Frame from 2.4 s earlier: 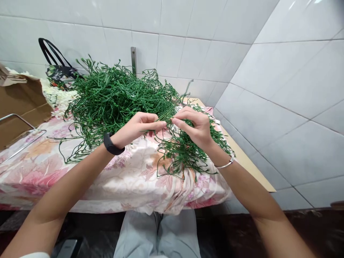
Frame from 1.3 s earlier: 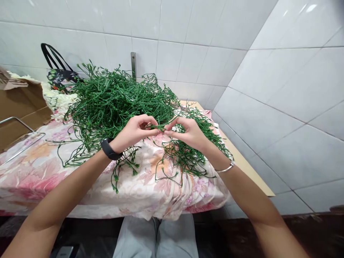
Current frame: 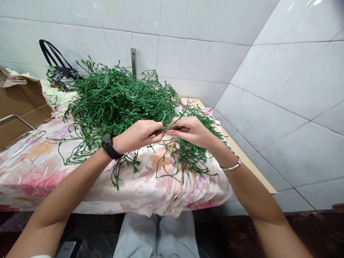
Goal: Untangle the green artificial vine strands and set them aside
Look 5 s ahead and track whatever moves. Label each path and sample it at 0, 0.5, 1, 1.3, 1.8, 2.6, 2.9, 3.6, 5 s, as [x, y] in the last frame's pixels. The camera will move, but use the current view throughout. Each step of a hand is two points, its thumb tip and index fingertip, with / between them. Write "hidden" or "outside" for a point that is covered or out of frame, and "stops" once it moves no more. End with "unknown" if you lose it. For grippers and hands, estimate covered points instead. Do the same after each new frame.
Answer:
bunch of green artificial vine strands: [134, 152] [134, 154] [127, 151] [131, 150] [132, 153] [131, 153] [132, 155] [133, 156] [136, 159]
left hand: [163, 135]/[154, 137] [166, 129]/[156, 137] [148, 112]/[142, 122] [159, 120]/[160, 120] [163, 130]/[168, 122] [163, 131]/[156, 133] [159, 132]/[156, 132] [161, 130]/[153, 135] [151, 138]/[143, 149]
right hand: [168, 133]/[166, 134] [171, 128]/[179, 136] [204, 101]/[205, 108] [194, 112]/[197, 113] [161, 137]/[163, 136] [163, 132]/[166, 127] [166, 131]/[166, 132] [167, 129]/[162, 126] [212, 114]/[207, 123]

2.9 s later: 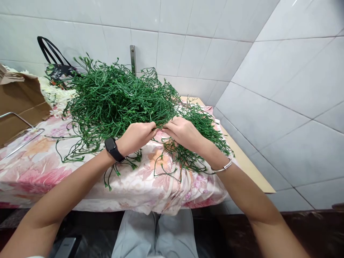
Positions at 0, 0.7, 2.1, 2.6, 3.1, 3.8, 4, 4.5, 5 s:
bunch of green artificial vine strands: [130, 153] [130, 154] [132, 157] [135, 146] [140, 148] [141, 151] [151, 149] [166, 163] [162, 167]
left hand: [157, 131]/[155, 131] [159, 129]/[151, 133] [148, 136]/[140, 147] [157, 105]/[160, 114] [163, 121]/[168, 114] [167, 136]/[173, 115] [165, 130]/[169, 119] [159, 124]/[157, 123] [157, 125]/[158, 123]
right hand: [164, 129]/[165, 130] [166, 127]/[160, 124] [211, 111]/[206, 121] [207, 105]/[203, 107] [177, 120]/[173, 123] [168, 127]/[166, 130] [177, 121]/[178, 124] [178, 121]/[180, 125] [170, 126]/[170, 131]

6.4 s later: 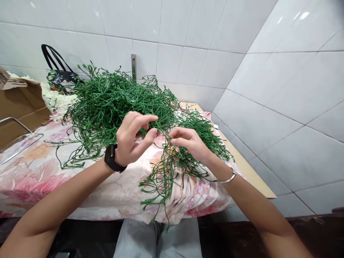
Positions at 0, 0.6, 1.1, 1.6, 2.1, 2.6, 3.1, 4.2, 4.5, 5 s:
bunch of green artificial vine strands: [164, 172] [164, 178] [163, 181] [167, 174] [166, 182] [166, 188] [175, 172] [177, 170] [175, 175] [175, 180]
left hand: [158, 131]/[161, 119] [169, 149]/[166, 143] [168, 147]/[162, 150] [161, 133]/[152, 140] [165, 133]/[161, 140] [166, 135]/[163, 140] [169, 146]/[167, 130] [167, 139]/[167, 138] [169, 143]/[167, 145] [168, 144]/[160, 151]
right hand: [171, 140]/[171, 141] [167, 148]/[167, 148] [167, 146]/[170, 149] [189, 123]/[192, 129] [191, 118]/[193, 125] [156, 165]/[159, 161] [168, 138]/[172, 144] [173, 137]/[173, 141] [171, 140]/[172, 145] [170, 141]/[177, 147]

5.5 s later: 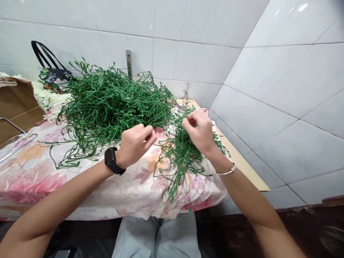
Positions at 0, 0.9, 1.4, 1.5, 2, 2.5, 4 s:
bunch of green artificial vine strands: [181, 154] [217, 137] [188, 148] [181, 147] [146, 136] [167, 149] [149, 162]
left hand: [156, 132]/[147, 141] [202, 113]/[201, 102] [187, 124]/[187, 131] [179, 122]/[180, 128] [146, 104]/[151, 104] [166, 127]/[167, 128] [165, 129]/[163, 134]
right hand: [184, 120]/[188, 126] [233, 95]/[231, 103] [201, 109]/[194, 111] [196, 113]/[189, 111] [173, 129]/[165, 130] [165, 134]/[168, 140] [161, 143]/[166, 150]

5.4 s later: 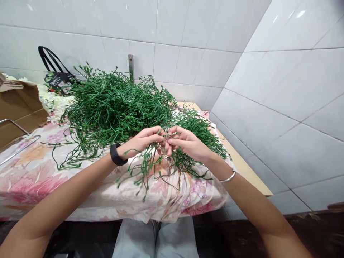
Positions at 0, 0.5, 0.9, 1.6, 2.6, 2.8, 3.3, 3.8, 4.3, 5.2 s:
bunch of green artificial vine strands: [150, 158] [146, 161] [144, 168] [145, 146] [155, 144] [157, 144] [157, 159] [163, 158] [164, 156] [158, 156]
left hand: [166, 138]/[166, 140] [169, 148]/[165, 153] [166, 166]/[154, 164] [153, 117]/[159, 124] [156, 120]/[162, 127] [155, 118]/[160, 126] [166, 136]/[166, 139] [168, 141]/[166, 144] [169, 143]/[170, 143] [163, 140]/[166, 140]
right hand: [170, 139]/[169, 137] [169, 150]/[169, 153] [178, 164]/[185, 165] [192, 115]/[188, 115] [173, 132]/[173, 136] [176, 131]/[177, 136] [172, 135]/[172, 137] [173, 129]/[168, 140] [169, 133]/[181, 149] [171, 140]/[170, 144]

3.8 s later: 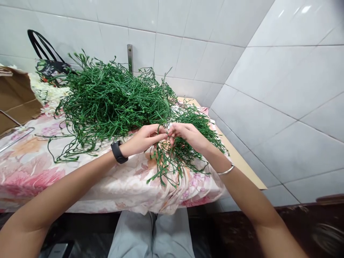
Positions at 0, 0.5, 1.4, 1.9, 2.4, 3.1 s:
bunch of green artificial vine strands: [163, 152] [164, 150] [159, 151] [140, 161] [140, 144] [140, 146]
left hand: [169, 135]/[167, 139] [170, 137]/[171, 137] [164, 134]/[167, 135] [166, 140]/[157, 146] [149, 112]/[153, 121] [154, 116]/[156, 125]
right hand: [174, 124]/[169, 135] [170, 127]/[181, 144] [172, 135]/[171, 138] [181, 140]/[193, 146] [188, 113]/[190, 104] outside

